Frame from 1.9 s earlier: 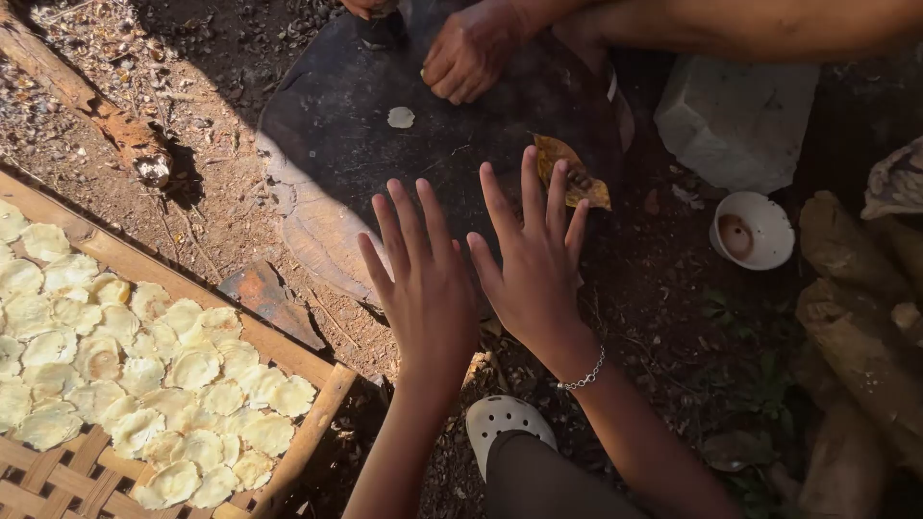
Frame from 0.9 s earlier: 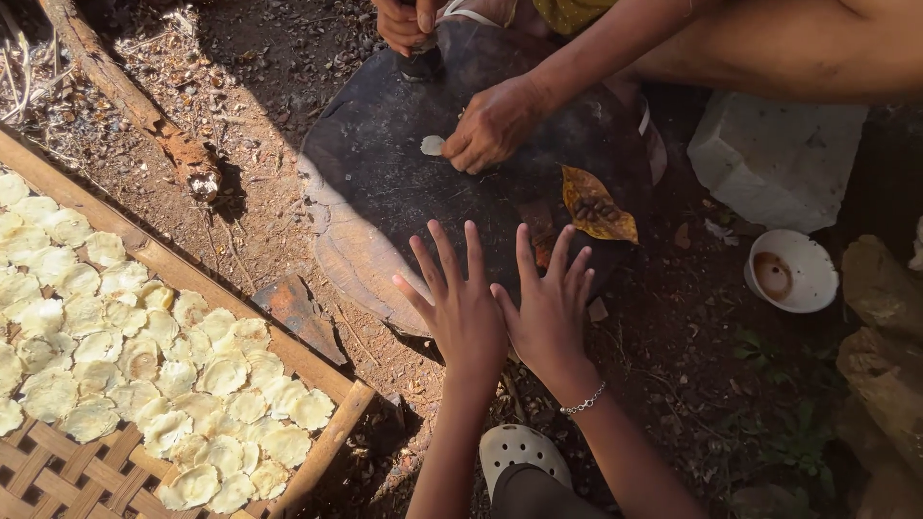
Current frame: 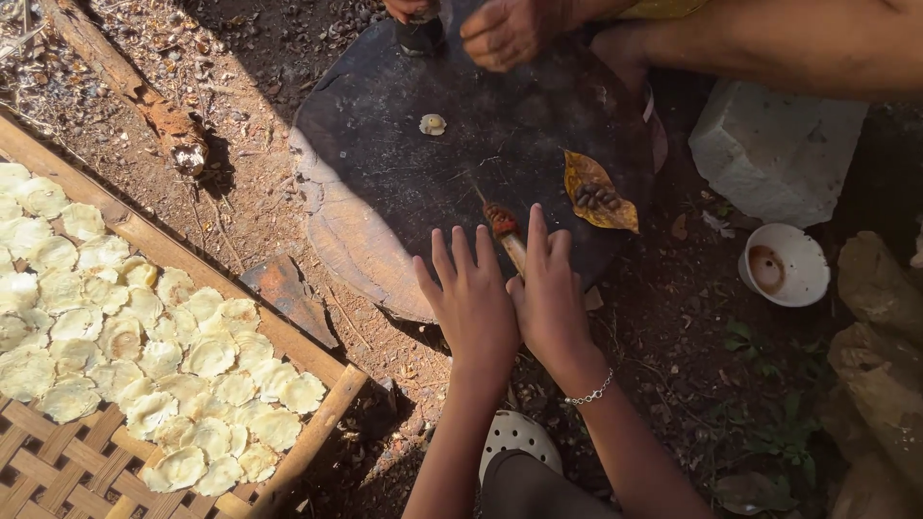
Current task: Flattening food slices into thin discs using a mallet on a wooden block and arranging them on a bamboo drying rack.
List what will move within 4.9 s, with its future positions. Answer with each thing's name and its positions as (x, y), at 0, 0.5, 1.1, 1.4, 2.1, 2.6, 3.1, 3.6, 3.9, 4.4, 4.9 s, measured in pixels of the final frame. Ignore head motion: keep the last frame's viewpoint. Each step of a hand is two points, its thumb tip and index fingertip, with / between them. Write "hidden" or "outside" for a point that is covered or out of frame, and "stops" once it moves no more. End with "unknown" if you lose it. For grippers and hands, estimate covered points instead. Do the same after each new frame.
wooden-handled scraper with red band: (500, 222) (482, 240) (454, 263) (446, 263) (417, 244) (422, 241) (424, 246) (449, 251) (456, 236) (454, 202) (447, 192)
left hand: (506, 280)/(477, 227) (487, 276)/(474, 282) (464, 294)/(462, 275) (456, 290)/(454, 278) (428, 274)/(430, 263) (430, 266)/(433, 257) (433, 263)/(441, 262) (463, 279)/(464, 269) (466, 273)/(472, 249) (461, 237)/(464, 233) (453, 230)/(459, 225)
right hand: (517, 286)/(544, 207) (488, 279)/(504, 279) (489, 313)/(487, 256) (467, 294)/(475, 252) (441, 274)/(446, 232) (449, 270)/(449, 231) (449, 258)/(456, 262) (481, 298)/(479, 237) (485, 297)/(495, 226) (467, 251)/(486, 198) (454, 232)/(475, 213)

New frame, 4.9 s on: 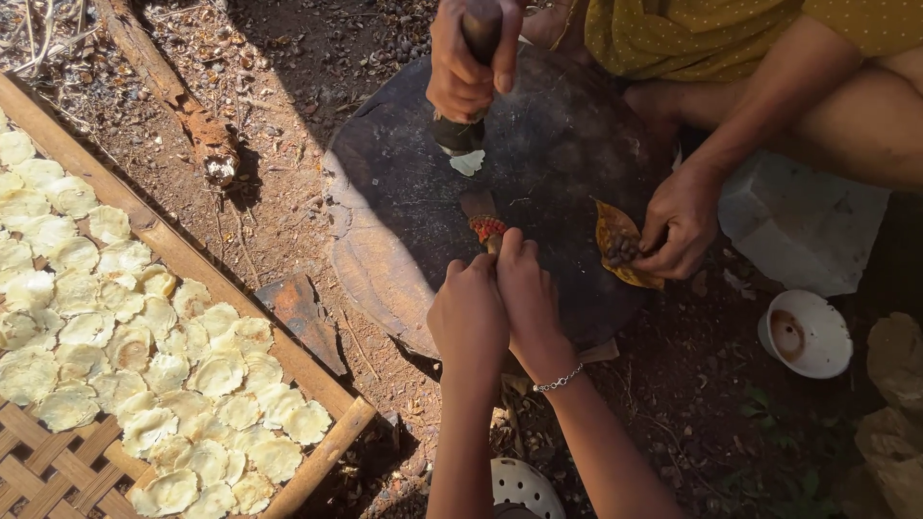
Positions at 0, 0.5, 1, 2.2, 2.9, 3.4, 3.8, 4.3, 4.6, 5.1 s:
wooden-handled scraper with red band: (487, 229) (487, 228) (486, 211) (486, 261) (469, 274) (468, 275) (460, 273) (456, 279) stops
left hand: (488, 268)/(493, 261) (486, 265)/(490, 260) (485, 240)/(491, 239) (481, 296)/(473, 278) (480, 318)/(486, 308) (504, 317)/(503, 306) (491, 319)/(496, 308) (511, 324)/(508, 317) stops
right hand: (486, 267)/(509, 250) (489, 260)/(505, 248) (490, 239)/(503, 227) (481, 301)/(506, 285) (462, 339)/(491, 297) (457, 353)/(474, 315) (465, 345)/(481, 327) (469, 354)/(481, 326) (469, 349)/(477, 327) (466, 355)/(472, 334)

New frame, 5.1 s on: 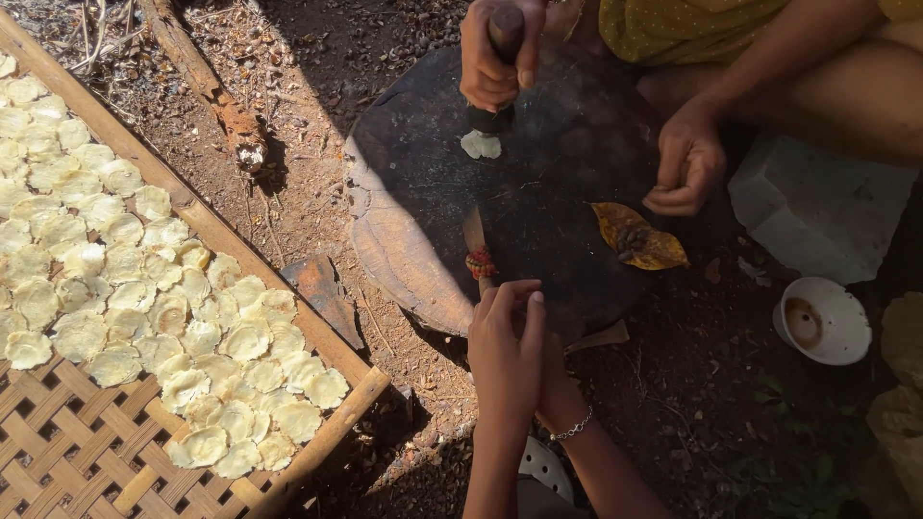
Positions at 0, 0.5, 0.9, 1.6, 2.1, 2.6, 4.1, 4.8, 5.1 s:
wooden-handled scraper with red band: (482, 265) (482, 266) (483, 264) (504, 214) (499, 208) (498, 208) (497, 209) (493, 187) (498, 208)
thin pale flattened food disc: (480, 144) (480, 144) (480, 144) (480, 144) (480, 144) (480, 144) (486, 145) (488, 143) (491, 160)
left hand: (536, 295)/(534, 290) (536, 293)/(533, 291) (536, 294)/(534, 289) (585, 263)/(565, 247) (579, 246)/(553, 230) (575, 238)/(549, 224) (578, 245)/(551, 229) (565, 236)/(540, 228) (586, 275)/(559, 263)
right hand: (492, 335)/(498, 315) (492, 333)/(501, 310) (493, 331)/(499, 308) (496, 312)/(503, 295) (527, 318)/(528, 307) (534, 324)/(530, 315) (561, 357)/(544, 356) (577, 368)/(555, 371) (539, 351)/(516, 355)

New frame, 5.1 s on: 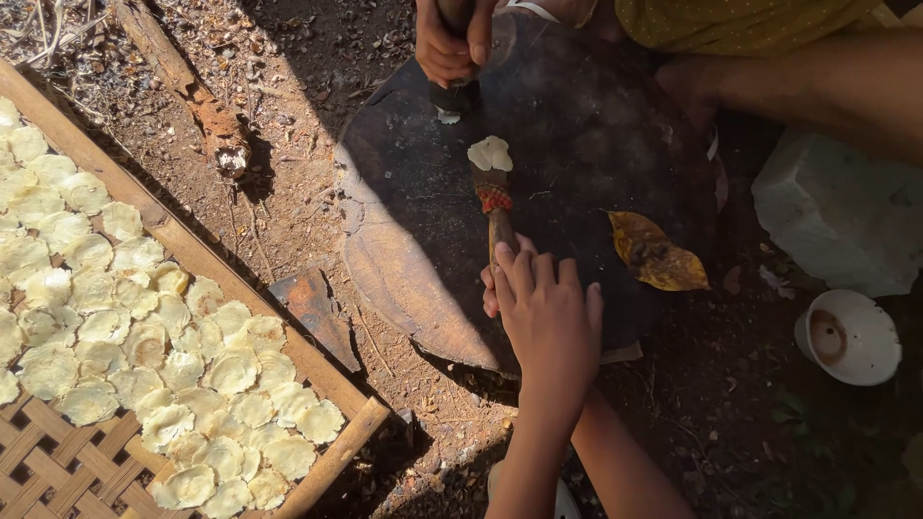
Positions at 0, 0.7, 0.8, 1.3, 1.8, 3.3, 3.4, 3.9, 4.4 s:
wooden-handled scraper with red band: (495, 199) (499, 347) (505, 345) (523, 281) (527, 253) stops
thin pale flattened food disc: (490, 154) (452, 308) (451, 306) (450, 310) (448, 305) (286, 370) (273, 384) (196, 429) (159, 432)
left hand: (593, 287)/(565, 272) (642, 457)/(652, 442) (640, 457)/(652, 443) (536, 377)/(533, 361) (460, 368)/(460, 358) (311, 375)/(313, 355) (289, 376)/(285, 356) (199, 433)/(205, 422) (142, 443)/(140, 434)
right hand: (537, 351)/(513, 355) (545, 388)/(503, 390) (553, 385)/(511, 386) (535, 335)/(543, 307) (456, 305)/(473, 267) (331, 352)/(336, 340) (318, 354)/(320, 340) (224, 401)/(228, 393) (177, 416)/(179, 405)

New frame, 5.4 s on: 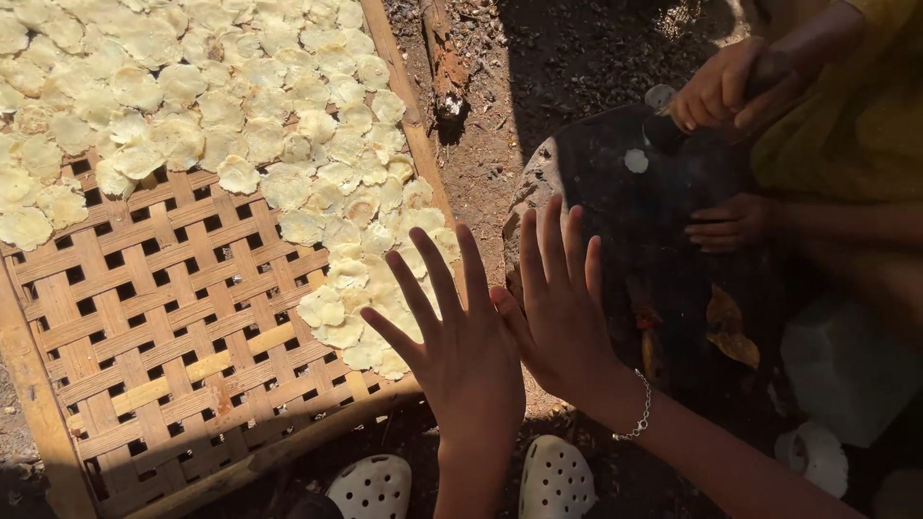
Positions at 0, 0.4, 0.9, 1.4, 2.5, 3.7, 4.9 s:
wooden-handled scraper with red band: (648, 319) (648, 319) (648, 319) (648, 319) (648, 319) (648, 319) (644, 349)
left hand: (487, 300)/(457, 230) (617, 326)/(622, 251) (765, 370)/(804, 301) (840, 449)/outside (683, 401)/(719, 359) (641, 404)/(666, 347) (666, 375)/(649, 364)
right hand: (494, 292)/(533, 215) (630, 321)/(689, 249) (768, 366)/(855, 303) (829, 456)/outside (670, 418)/(731, 375) (646, 396)/(677, 356) (653, 407)/(682, 363)

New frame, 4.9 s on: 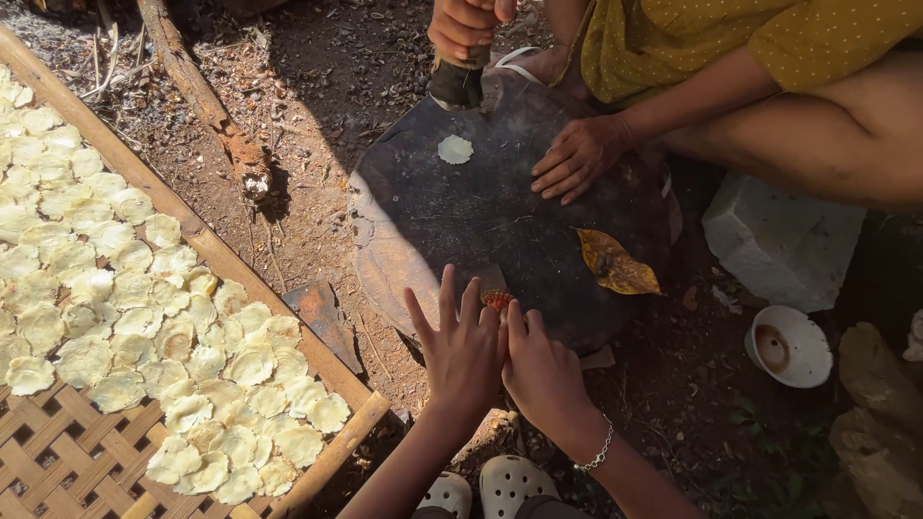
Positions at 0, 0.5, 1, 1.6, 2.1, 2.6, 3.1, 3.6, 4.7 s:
wooden-handled scraper with red band: (498, 304) (496, 304) (498, 316) (496, 309) (494, 263) (478, 196) (478, 187) (480, 180) (473, 178)
left hand: (500, 325)/(484, 322) (539, 353)/(548, 316) (609, 415)/(598, 380) (643, 373)/(615, 324) (558, 333)/(518, 288) (517, 299)/(487, 264) (511, 293)/(473, 261) (503, 291)/(467, 263) (502, 295)/(462, 267)
right hand: (510, 360)/(517, 304) (511, 369)/(518, 348) (505, 369)/(512, 323) (499, 340)/(510, 297) (492, 294)/(508, 253) (480, 237)/(492, 203) (484, 230)/(495, 201) (484, 220)/(497, 192) (478, 224)/(491, 193)

